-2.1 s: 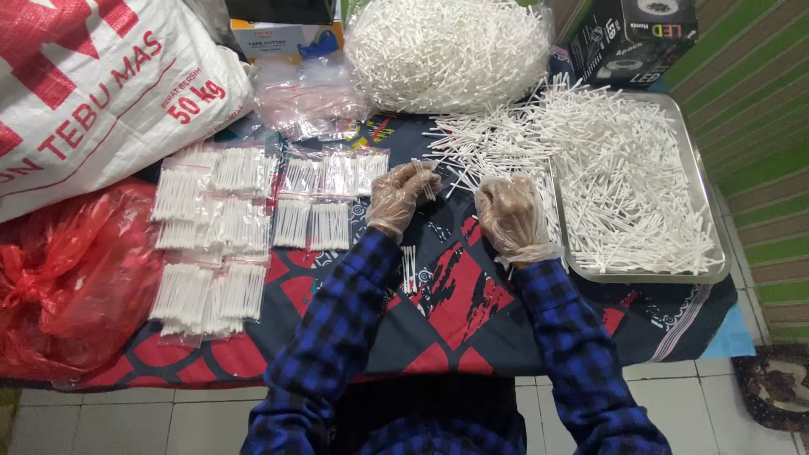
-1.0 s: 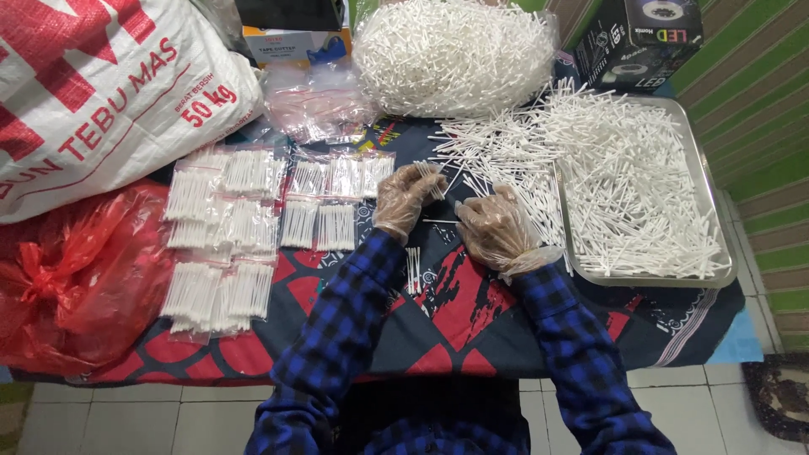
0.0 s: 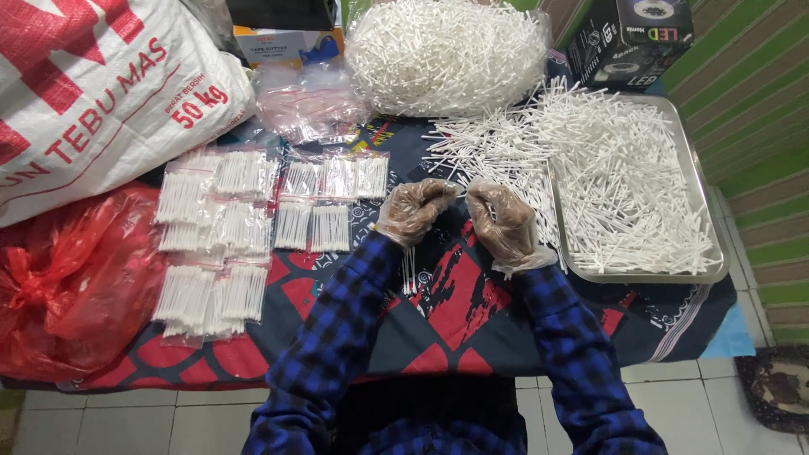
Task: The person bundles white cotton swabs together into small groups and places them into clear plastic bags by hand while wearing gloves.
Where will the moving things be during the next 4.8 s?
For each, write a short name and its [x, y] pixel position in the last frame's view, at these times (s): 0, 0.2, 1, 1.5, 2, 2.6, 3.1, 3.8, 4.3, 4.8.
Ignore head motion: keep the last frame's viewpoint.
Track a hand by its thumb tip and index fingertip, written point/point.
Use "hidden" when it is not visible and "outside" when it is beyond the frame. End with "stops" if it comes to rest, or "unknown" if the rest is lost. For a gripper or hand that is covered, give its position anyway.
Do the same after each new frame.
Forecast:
bundle of white cotton swabs: [408, 269] [408, 269] [408, 269] [408, 269] [409, 273] [407, 275] [407, 279] [419, 291] stops
small bunch of cotton swabs: [451, 191] [456, 196] [456, 195] [452, 205] [407, 273] hidden hidden hidden hidden hidden
left hand: [446, 187]/[459, 181] [455, 192]/[466, 188] [457, 199]/[468, 194] [456, 221]/[463, 168] [402, 283]/[404, 246] [399, 284]/[401, 267] [399, 287]/[402, 265] [382, 271]/[391, 255] [402, 193]/[425, 191] [445, 201]/[410, 183]
right hand: [475, 197]/[474, 196] [467, 197]/[470, 195] [462, 192]/[463, 193] [454, 209]/[456, 194] [411, 261]/[410, 257] [404, 293]/[406, 268] [405, 300]/[400, 243] [524, 217]/[511, 206] [528, 193]/[521, 188] [520, 196]/[523, 206]

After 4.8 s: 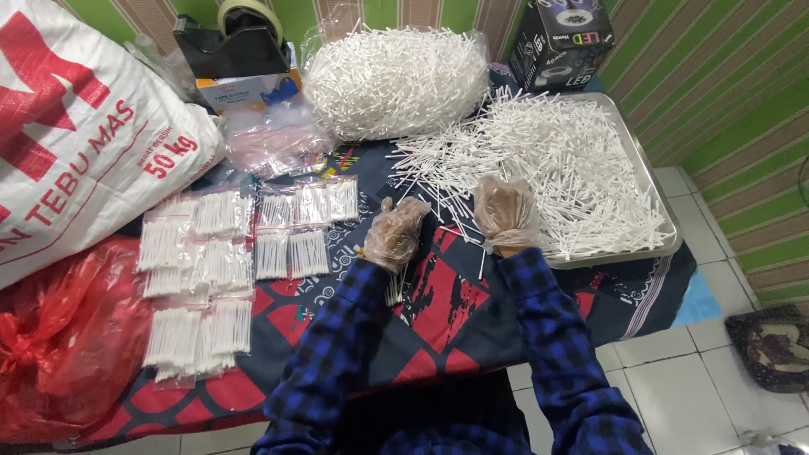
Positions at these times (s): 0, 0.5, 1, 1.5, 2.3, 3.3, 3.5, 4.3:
small bunch of cotton swabs: hidden hidden [416, 202] [397, 200] [432, 214] [402, 202] [401, 202] [424, 210]
left hand: [412, 202]/[378, 191] [426, 199]/[421, 185] [423, 189]/[419, 187] [401, 190]/[399, 183] [434, 218]/[440, 211] [418, 198]/[411, 187] [414, 197]/[408, 188] [425, 217]/[429, 204]
right hand: [481, 189]/[485, 197] [440, 195]/[449, 158] [422, 213]/[416, 201] [409, 229]/[414, 204] [436, 204]/[436, 200] [425, 219]/[423, 212] [415, 224]/[416, 217] [430, 211]/[422, 188]

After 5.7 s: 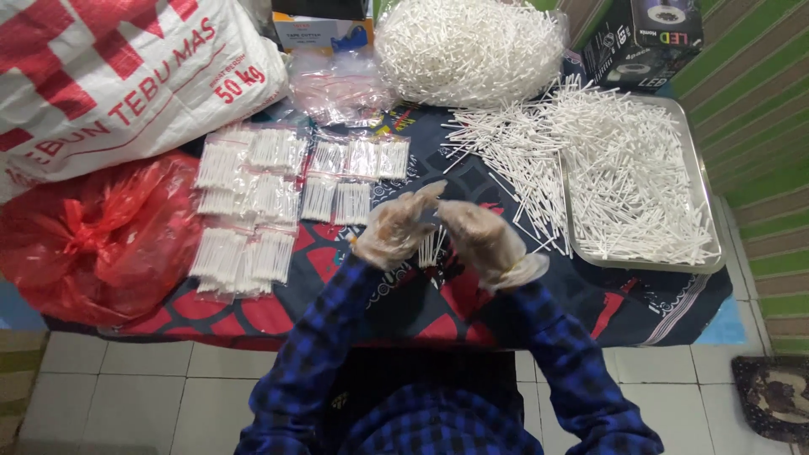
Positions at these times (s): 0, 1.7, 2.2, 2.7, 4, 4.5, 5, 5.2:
left hand: [422, 202]/[436, 186] [432, 158]/[447, 162] [443, 181]/[457, 171] [459, 176]/[468, 164] [463, 162]/[455, 153] [463, 160]/[457, 154] [452, 161]/[461, 154] [467, 171]/[468, 166]
right hand: [448, 223]/[441, 209] [505, 167]/[517, 162] [579, 155]/[568, 167] [502, 159]/[509, 169] [466, 189]/[469, 168] [469, 170]/[475, 179] [490, 172]/[488, 176] [480, 169]/[478, 165]

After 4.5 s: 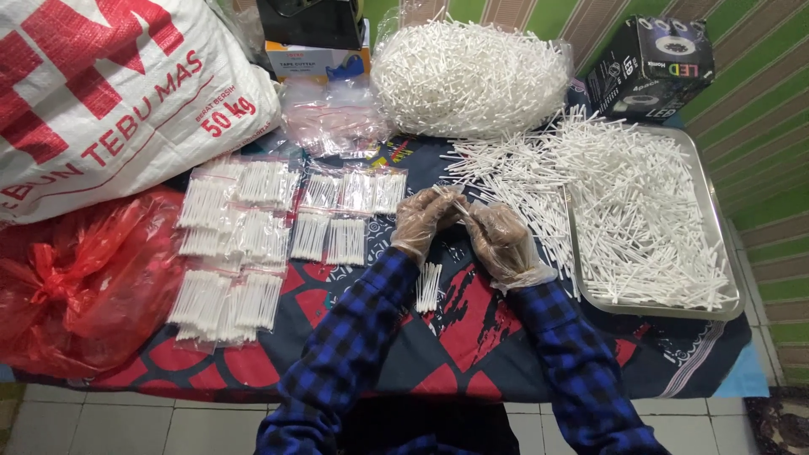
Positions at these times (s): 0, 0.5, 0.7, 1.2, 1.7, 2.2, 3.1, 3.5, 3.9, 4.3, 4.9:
small bunch of cotton swabs: [453, 198] [461, 200] [460, 207] [450, 196] [471, 209] [469, 209] [465, 218] [465, 220] [466, 220] [454, 261] [445, 309]
left hand: [460, 195]/[454, 188] [449, 196]/[458, 188] [464, 205]/[465, 200] [455, 195]/[457, 189] [468, 203]/[474, 196] [476, 220]/[479, 207] [475, 225]/[479, 199] [471, 229]/[474, 193] [470, 232]/[475, 194] [460, 275]/[478, 235] [426, 303]/[427, 269]
right hand: [466, 208]/[472, 218] [488, 208]/[486, 212] [478, 207]/[475, 203] [480, 229]/[487, 229] [482, 211]/[477, 206] [481, 207]/[478, 195] [487, 203]/[485, 186] [487, 202]/[482, 197] [475, 215]/[469, 206] [455, 267]/[443, 254] [449, 297]/[439, 290]

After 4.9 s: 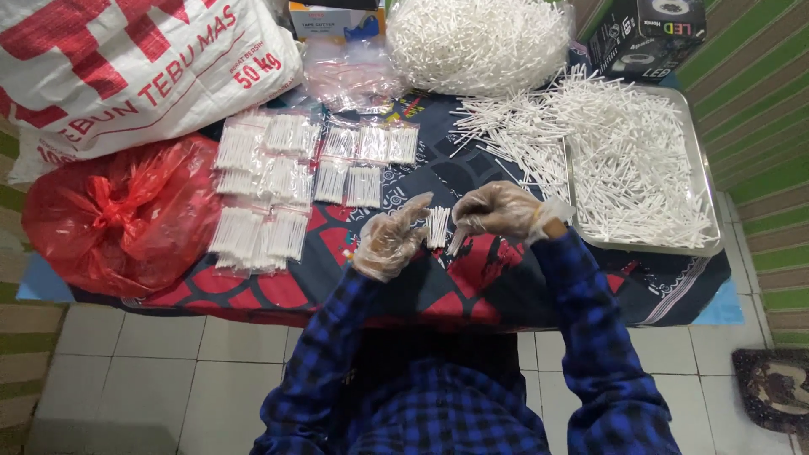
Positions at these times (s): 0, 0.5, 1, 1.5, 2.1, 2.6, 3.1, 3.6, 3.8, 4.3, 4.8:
bundle of white cotton swabs: [437, 227] [438, 228] [435, 230] [433, 209] stops
small clear plastic bag: hidden hidden hidden hidden hidden [330, 75] [371, 83] [441, 98] [443, 112] [445, 118] [441, 124]
left hand: [439, 234]/[441, 202] [435, 237]/[430, 215] [425, 235]/[414, 222] [388, 212]/[389, 218] [335, 76]/[310, 85] [325, 74]/[307, 71] [364, 58]/[351, 52] [449, 111]/[439, 91] [450, 116]/[445, 98] [423, 131]/[422, 133] [430, 133]/[426, 137]
right hand: [461, 225]/[451, 220] [449, 224]/[445, 208] [445, 234]/[446, 207] [452, 193]/[456, 198] [366, 74]/[367, 72] [335, 45]/[346, 51] [367, 50]/[372, 53] [441, 111]/[438, 107] [442, 124]/[439, 119] [444, 128]/[440, 127] [454, 129]/[451, 129]

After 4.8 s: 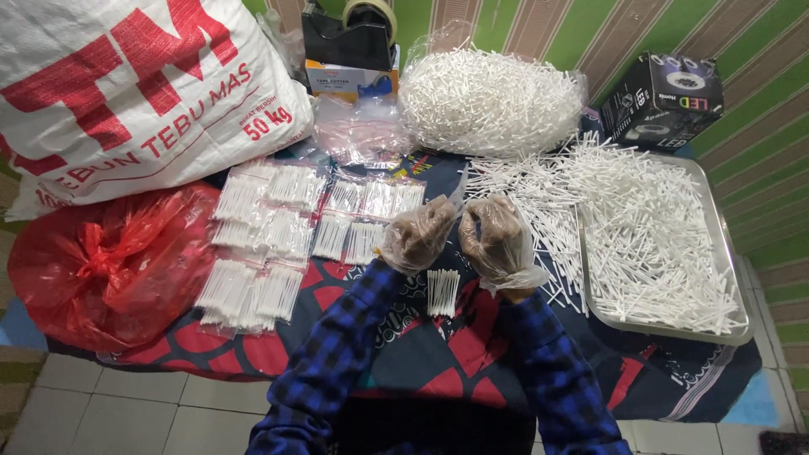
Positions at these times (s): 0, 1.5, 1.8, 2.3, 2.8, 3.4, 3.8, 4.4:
small clear plastic bag: [458, 202] [450, 214] [446, 223] [414, 225] [430, 236] [431, 244] [434, 246] [450, 262]
left hand: [446, 208]/[441, 211] [441, 206]/[431, 212] [433, 218]/[423, 225] [399, 238]/[394, 243] [423, 259]/[415, 257] [429, 255]/[414, 257] [424, 251]/[416, 258] [444, 259]/[424, 261]
right hand: [472, 212]/[469, 213] [460, 226]/[453, 223] [466, 227]/[457, 229] [453, 281]/[471, 286] [457, 277]/[467, 279] [468, 271]/[469, 269] [475, 262]/[475, 249] [459, 264]/[466, 256]

